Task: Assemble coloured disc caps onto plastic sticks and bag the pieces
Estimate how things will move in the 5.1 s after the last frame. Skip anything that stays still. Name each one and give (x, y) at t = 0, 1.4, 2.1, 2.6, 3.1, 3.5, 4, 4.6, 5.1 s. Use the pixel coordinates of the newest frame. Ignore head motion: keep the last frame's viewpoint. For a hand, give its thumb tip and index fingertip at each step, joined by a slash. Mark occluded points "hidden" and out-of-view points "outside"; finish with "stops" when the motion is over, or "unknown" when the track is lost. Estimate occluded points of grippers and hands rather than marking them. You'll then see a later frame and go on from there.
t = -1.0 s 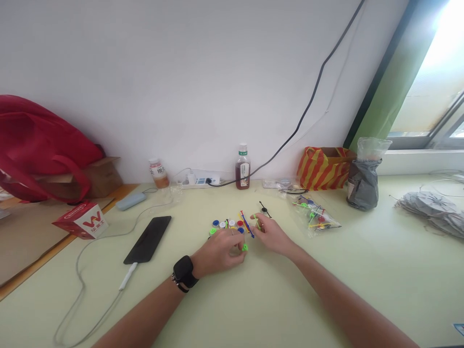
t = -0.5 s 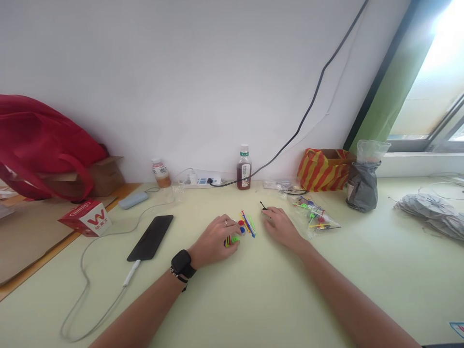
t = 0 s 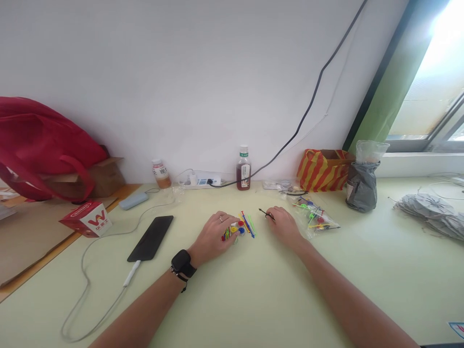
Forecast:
black disc cap: hidden (247, 247) (242, 239) stops
black plastic stick: (265, 213) (261, 215) hidden hidden (254, 231) (255, 235) (254, 233) hidden hidden
green plastic stick: (252, 223) (252, 223) hidden hidden hidden hidden (252, 233) hidden hidden
left hand: (238, 232)/(243, 223) (247, 251)/(245, 251) (243, 242)/(250, 227) (242, 241)/(250, 231) (255, 255)/(257, 240) (252, 242)/(255, 234) (228, 219)/(228, 210) (227, 221)/(231, 213) (223, 215)/(223, 222)
right hand: (270, 218)/(267, 218) (263, 224)/(256, 219) (252, 235)/(246, 236) (250, 239)/(250, 247) (257, 230)/(258, 237) (259, 233)/(252, 234) (244, 244)/(244, 220) (238, 240)/(247, 217) (238, 241)/(245, 218)

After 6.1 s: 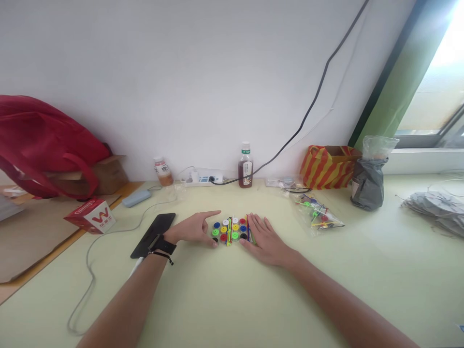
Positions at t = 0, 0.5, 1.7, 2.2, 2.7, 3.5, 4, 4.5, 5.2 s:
clear plastic bag: (308, 204) (308, 204) (309, 205) (303, 205) (294, 204) (284, 186) (296, 181) (282, 183) (283, 183)
black disc cap: hidden hidden hidden hidden hidden hidden (272, 212) (272, 212) (263, 191)
black plastic stick: hidden hidden hidden hidden hidden hidden (276, 213) (276, 213) (263, 189)
left hand: (216, 247)/(220, 212) (220, 243)/(224, 215) (217, 209)/(224, 207) (263, 224)/(262, 229) (265, 229)/(262, 230) (271, 217)/(268, 210) (269, 217)/(269, 216) (270, 215)/(271, 219) (263, 191)/(260, 188)
right hand: (241, 241)/(248, 217) (240, 241)/(248, 216) (313, 208)/(315, 203) unknown

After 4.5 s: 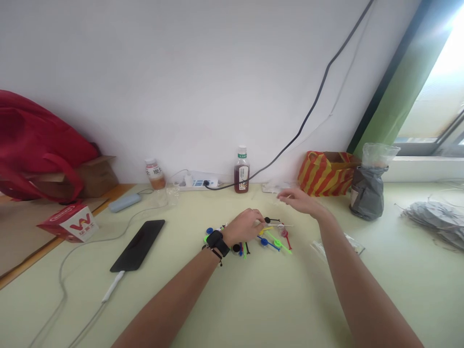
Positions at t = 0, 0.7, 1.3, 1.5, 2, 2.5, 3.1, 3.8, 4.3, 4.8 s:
black disc cap: (268, 220) (259, 199) (248, 208) (245, 211) (248, 220) (251, 229) stops
black plastic stick: (272, 221) (258, 198) (266, 224) (266, 225) (268, 229) stops
yellow disc cap: (262, 233) (262, 233) (262, 233) (264, 229) (270, 220) (258, 201) (260, 229) stops
yellow plastic stick: hidden (262, 233) (262, 233) (265, 230) (271, 222) (258, 201) (262, 213) (270, 234) stops
blue disc cap: (264, 242) (264, 242) (264, 242) (264, 242) (264, 242) (264, 242) (264, 242) (256, 206) (252, 226) (252, 232)
blue plastic stick: (270, 244) (270, 244) (270, 244) (270, 244) (270, 244) (270, 244) (270, 244) (257, 208) (263, 209) (266, 234)
green plastic stick: (282, 246) (282, 246) (282, 246) (282, 246) (282, 246) (282, 246) (282, 246) (282, 246) (282, 246) (274, 235)
left hand: (265, 225)/(267, 229) (258, 199)/(255, 195) (257, 214)/(251, 213) (255, 217)/(256, 218) (257, 225)/(258, 222) (261, 214)/(260, 210) (259, 223)/(261, 227) (261, 213)/(258, 208) (261, 239)/(257, 234) (256, 246)/(257, 232)
right hand: (281, 199)/(279, 200) (258, 203)/(259, 202) (263, 221)/(259, 218) (262, 232)/(258, 229) (272, 225)/(268, 222) (264, 209)/(262, 210) (269, 235)/(268, 232) (255, 210)/(257, 206) (264, 213)/(259, 213) (282, 248)/(283, 245)

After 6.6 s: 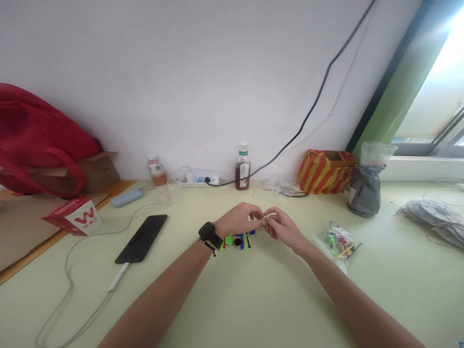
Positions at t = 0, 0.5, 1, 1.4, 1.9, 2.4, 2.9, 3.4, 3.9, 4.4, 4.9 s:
green disc cap: (265, 216) (266, 218) (261, 228) (261, 239) (260, 229) stops
white disc cap: hidden hidden hidden hidden hidden (283, 217) (266, 215) (262, 231) (257, 247) (253, 240) (253, 239)
white plastic stick: hidden hidden hidden hidden (282, 221) (285, 216) (266, 215) (267, 219) (263, 221) stops
left hand: (265, 224)/(264, 224) (266, 225)/(265, 224) (261, 235)/(264, 230) (262, 246)/(266, 243) (262, 239)/(263, 231) (263, 236)/(264, 227) (270, 219)/(270, 215) (269, 226)/(267, 225) (258, 253)/(260, 248) (257, 246)/(258, 238) (265, 226)/(264, 221)
right hand: (265, 218)/(266, 218) (266, 222)/(266, 218) (272, 218)/(268, 213) (279, 217)/(273, 214) (282, 222)/(282, 223) (283, 217)/(288, 216) (264, 222)/(270, 213) (269, 223)/(269, 222) (285, 220)/(291, 223) (292, 221)/(289, 222) (285, 228)/(286, 223)

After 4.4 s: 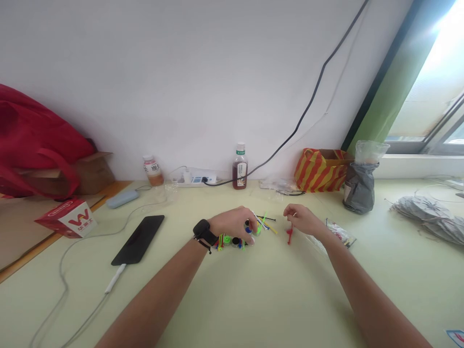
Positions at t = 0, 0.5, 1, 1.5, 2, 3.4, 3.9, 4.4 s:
yellow plastic stick: (271, 229) (271, 229) hidden hidden hidden hidden (282, 239) (283, 238)
red disc cap: (290, 231) (287, 225) (262, 211) (263, 213) (264, 243) hidden (259, 237) (259, 237)
red plastic stick: (290, 234) (289, 227) (263, 209) (266, 215) hidden (275, 225) (276, 231) (277, 236)
left hand: (254, 245)/(255, 237) (262, 224)/(261, 220) (268, 223)/(266, 221) (269, 223)/(266, 222) (266, 251)/(266, 248) (266, 245)/(264, 236) (270, 250)/(272, 237) unknown
right hand: (290, 220)/(286, 220) (282, 226)/(283, 221) (264, 214)/(263, 215) (269, 221)/(267, 219) (269, 219)/(268, 211) (271, 231)/(271, 224) (274, 232)/(272, 227) (274, 224)/(272, 224)

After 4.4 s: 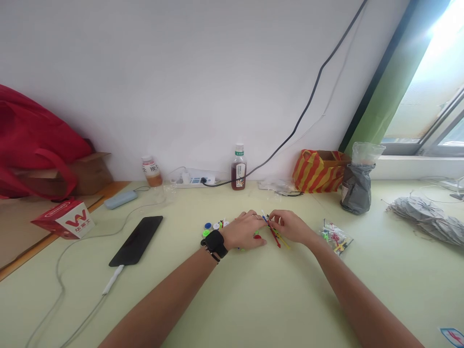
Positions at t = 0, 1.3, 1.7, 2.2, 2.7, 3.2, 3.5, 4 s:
clear plastic bag: (334, 239) (334, 239) (334, 239) (334, 239) (334, 239) (334, 239) (334, 239) (308, 238)
black plastic stick: hidden hidden (276, 224) (276, 225) (269, 234) hidden hidden hidden
yellow plastic stick: (281, 239) (269, 235) (269, 235) (269, 235) (267, 234) (260, 227) hidden hidden
white plastic stick: hidden (265, 216) (270, 204) (270, 227) (267, 230) hidden hidden hidden
red plastic stick: (276, 237) (274, 234) (274, 234) (274, 234) (262, 228) hidden hidden hidden
right hand: (273, 224)/(270, 225) (268, 219)/(266, 221) (274, 209)/(273, 210) (274, 225)/(277, 225) (267, 234)/(272, 233) (272, 220)/(274, 222) (312, 207)/(317, 210) (310, 210)/(313, 216)

